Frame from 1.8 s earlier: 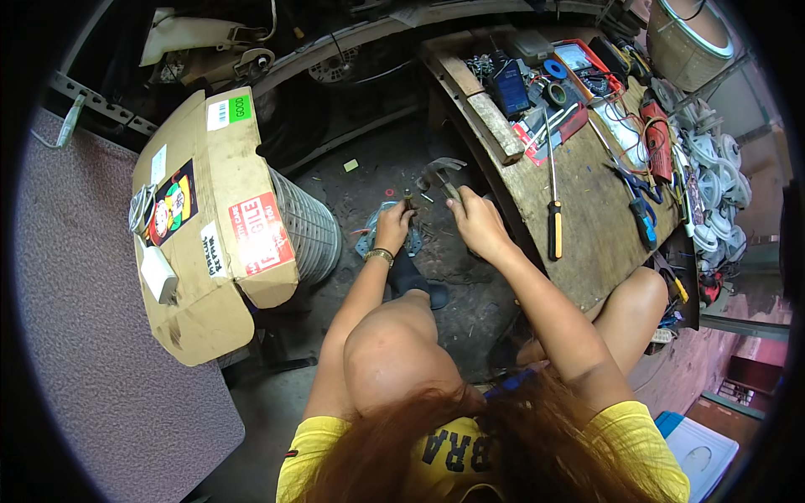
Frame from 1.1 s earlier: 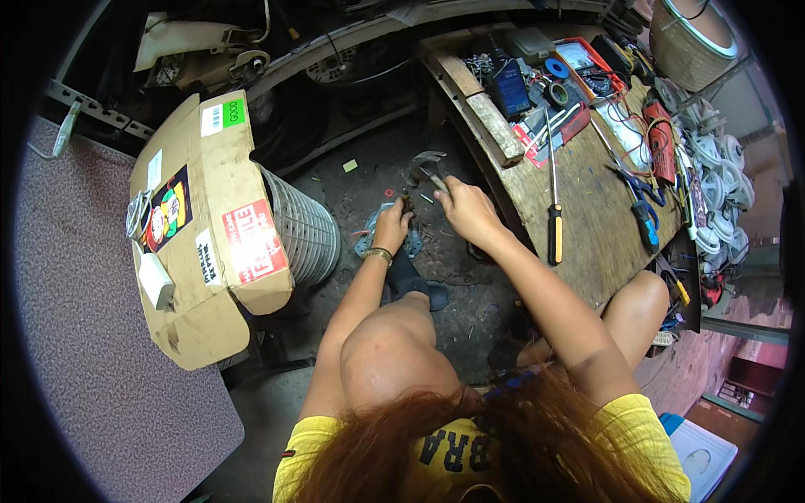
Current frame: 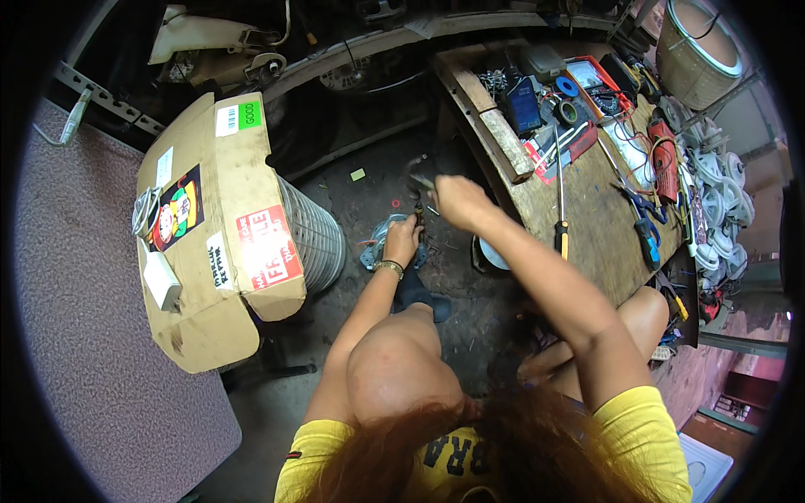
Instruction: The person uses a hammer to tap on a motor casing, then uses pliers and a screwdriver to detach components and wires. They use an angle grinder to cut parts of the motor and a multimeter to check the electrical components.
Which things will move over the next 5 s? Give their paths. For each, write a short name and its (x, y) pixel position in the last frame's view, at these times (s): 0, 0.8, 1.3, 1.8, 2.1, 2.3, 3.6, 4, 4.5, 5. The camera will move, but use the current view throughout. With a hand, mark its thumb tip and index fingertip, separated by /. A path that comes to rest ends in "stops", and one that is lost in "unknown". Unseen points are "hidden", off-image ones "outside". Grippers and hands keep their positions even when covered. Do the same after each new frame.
claw hammer: (428, 184) (444, 50) (452, 50) (470, 274) (480, 276) (480, 276) (480, 276) (475, 268) (460, 263) (461, 284)
long steel bolt: (418, 213) (414, 213) (404, 208) (379, 222) (362, 232) (378, 227) (570, 170) stops
yellow and black screwdriver: (561, 219) (561, 219) (561, 219) (561, 219) (561, 219) (558, 218) (564, 251) (485, 199) (444, 215) (440, 176)
left hand: (420, 227)/(415, 224) (418, 227)/(410, 225) (409, 219)/(406, 216) (395, 225)/(374, 220) (375, 233)/(360, 242) (372, 233)/(358, 241) (544, 270)/(591, 259) (472, 218)/(501, 205) (437, 215)/(447, 206) (433, 203)/(446, 190)
right hand: (432, 195)/(443, 195) (438, 68)/(449, 73) (444, 79)/(455, 81) (478, 291)/(473, 272) (530, 276)/(539, 255) (552, 252)/(569, 223) (556, 278)/(576, 253) (470, 268)/(471, 262) (464, 272)/(465, 265) (466, 287)/(470, 280)

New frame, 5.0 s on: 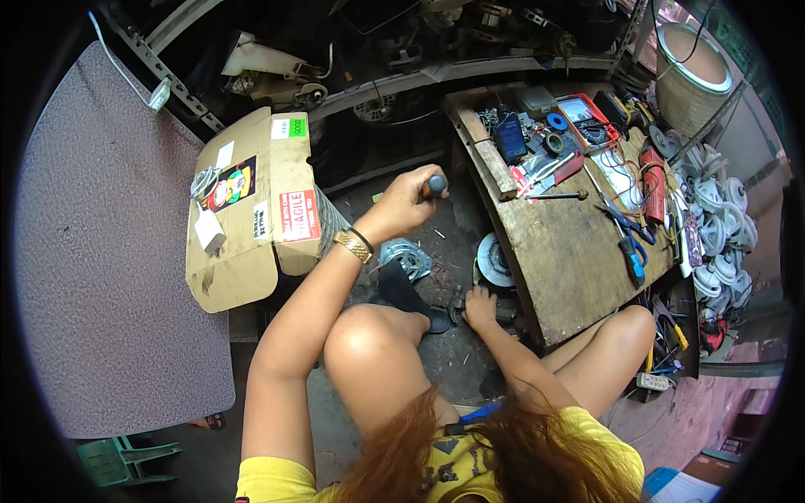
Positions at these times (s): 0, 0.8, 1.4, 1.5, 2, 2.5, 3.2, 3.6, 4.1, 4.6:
claw hammer: (463, 306) (506, 317) (507, 317) (507, 316) (485, 324) (502, 358) (483, 312) (572, 258) (594, 277) (594, 277)
yellow and black screwdriver: (434, 187) (433, 299) (432, 300) (432, 300) (437, 293) (436, 291) (446, 275) (440, 270) (440, 270) (440, 326)
left hand: (428, 209)/(438, 198) (429, 301)/(441, 298) (428, 304)/(440, 301) (428, 304)/(439, 300) (436, 293)/(448, 288) (434, 292)/(446, 286) (442, 276)/(455, 270) (418, 262)/(429, 242) (406, 255)/(387, 235) (410, 264)/(392, 245)
right hand: (466, 307)/(472, 301) (499, 323)/(500, 315) (499, 320)/(503, 309) (501, 319)/(503, 310) (480, 330)/(482, 315) (481, 346)/(484, 338) (476, 311)/(479, 304) (563, 264)/(568, 249) (517, 273)/(512, 251) (442, 320)/(448, 311)

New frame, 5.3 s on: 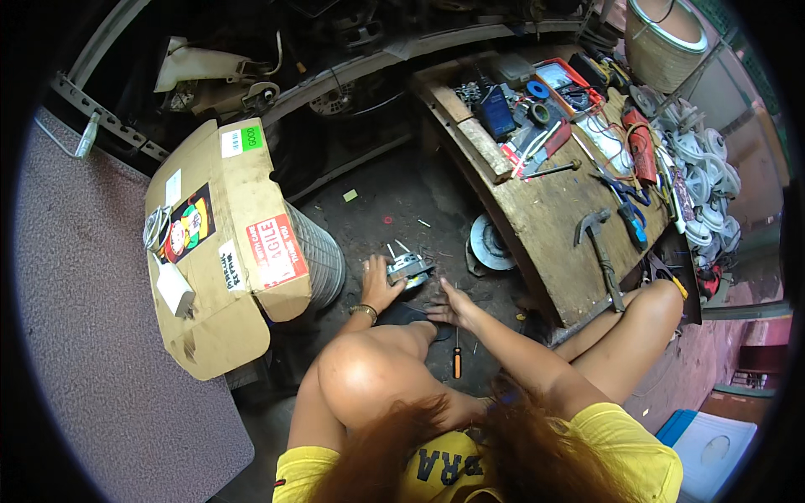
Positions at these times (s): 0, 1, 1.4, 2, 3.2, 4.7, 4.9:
motor casing with copper stator: (407, 268) (440, 277) (563, 282) (555, 240) (571, 245) stops
round motor cover with rotor: (411, 278) (420, 275) (558, 287) (568, 232) (625, 250) (547, 132) (604, 169)
left hand: (403, 279)/(390, 261) (358, 335)/(356, 316) (286, 367)/(276, 362) (533, 161)/(532, 159) (603, 188)/(597, 213) (409, 111)/(451, 97) (436, 114)/(476, 106)
right hand: (441, 278)/(436, 288) (446, 293)/(436, 261) (556, 282)/(547, 250) (551, 239)/(548, 228) (594, 265)/(594, 248) (646, 183)/(628, 164) (624, 158)/(591, 127)

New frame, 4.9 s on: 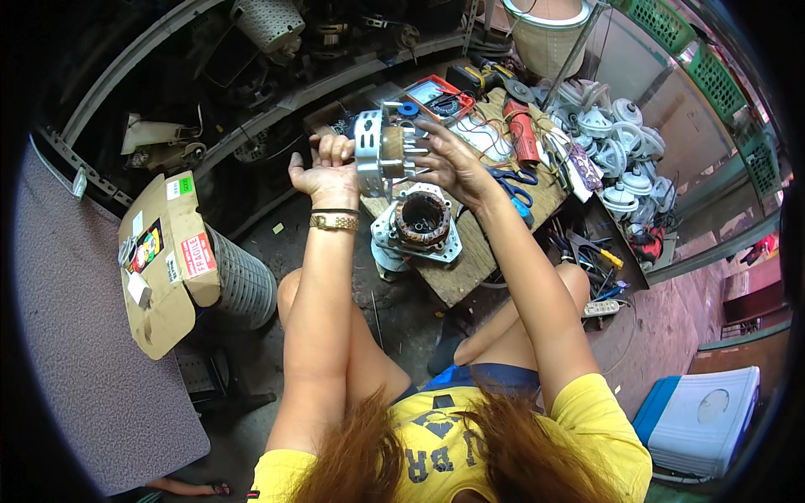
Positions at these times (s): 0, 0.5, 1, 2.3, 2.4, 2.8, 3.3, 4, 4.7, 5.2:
round motor cover with rotor: (381, 153) (415, 174) (451, 148) stops
blue-handled scissors: (511, 182) (511, 182) (511, 182) (522, 164) (522, 155) (502, 187) (467, 209) (461, 202) (521, 185) (538, 204)
left hand: (291, 151)/(313, 138) (335, 146)/(363, 135) (369, 135)/(372, 127) (442, 244)/(417, 182) (441, 247)/(415, 187) (426, 256)/(428, 193) (435, 244)/(426, 190) (437, 244)/(428, 190) (432, 243)/(424, 185) (431, 238)/(424, 186)
right hand: (438, 140)/(420, 126) (447, 158)/(418, 143) (463, 142)/(477, 134) (525, 168)/(529, 157) (528, 163)/(537, 146) (500, 207)/(506, 206) (483, 229)/(478, 213) (480, 219)/(473, 204) (525, 195)/(518, 178) (497, 229)/(503, 211)

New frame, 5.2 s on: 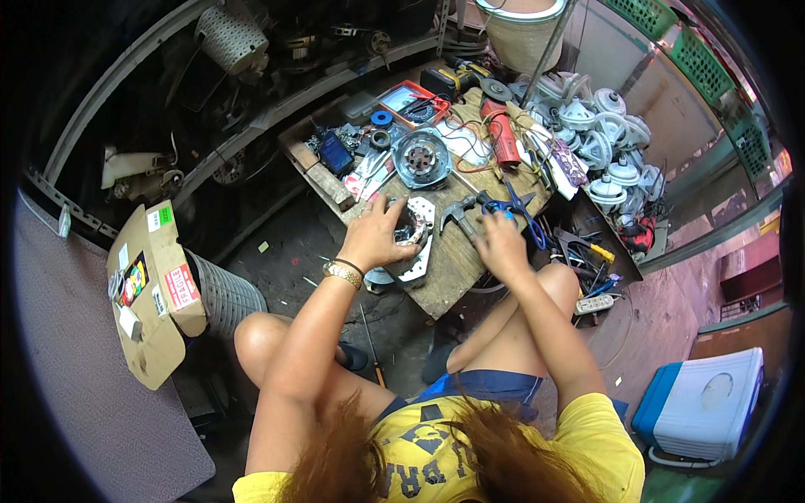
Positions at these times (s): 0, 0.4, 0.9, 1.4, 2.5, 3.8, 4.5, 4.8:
claw hammer: (465, 226) (473, 230) (471, 258) (512, 231) (477, 243) stops
motor casing with copper stator: (410, 234) (409, 230) (403, 222) (391, 220) (402, 237) (398, 237) stops
blue and black screwdriver: (483, 197) (483, 197) (483, 197) (483, 197) (483, 197) (489, 216) (526, 289) (524, 287)
left hand: (413, 250)/(403, 197) (423, 250)/(409, 212) (420, 243)/(403, 238) (411, 236)/(394, 231) (397, 266)/(390, 248) (410, 270)/(398, 246) (406, 281)/(388, 262) (404, 282)/(388, 261)
right hand: (482, 236)/(487, 216) (482, 239)/(486, 223) (484, 259)/(485, 243) (514, 237)/(515, 221) (479, 253)/(483, 239) (490, 229)/(496, 203) (540, 305)/(541, 283) (540, 298)/(539, 279)

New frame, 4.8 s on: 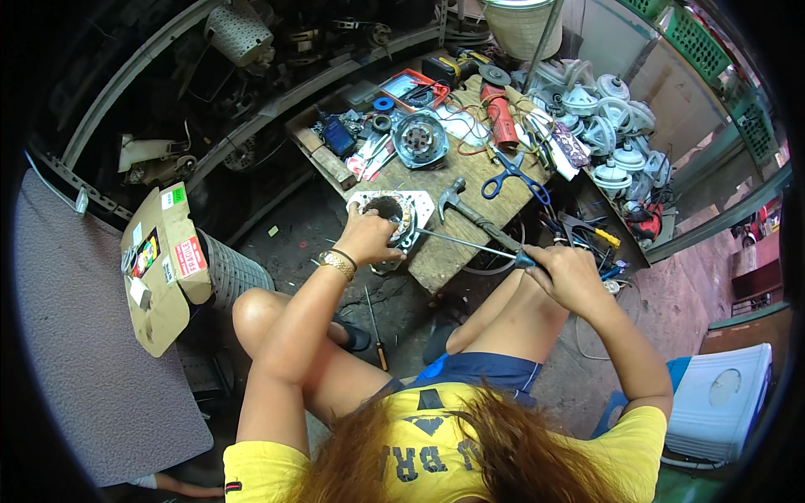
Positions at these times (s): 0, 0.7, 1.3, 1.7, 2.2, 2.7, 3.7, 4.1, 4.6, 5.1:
blue and black screwdriver: (514, 258) (514, 268) (512, 257) (506, 279) (505, 268) (503, 287) (493, 276) (518, 255) (504, 249) (489, 261)
right hand: (532, 271)/(532, 252) (535, 291)/(523, 265) (527, 277)/(525, 253) (521, 306)/(510, 283) (515, 285)/(517, 268) (515, 302)/(511, 284) (500, 289)/(493, 276) (522, 271)/(520, 250) (516, 260)/(512, 240) (495, 272)/(491, 256)

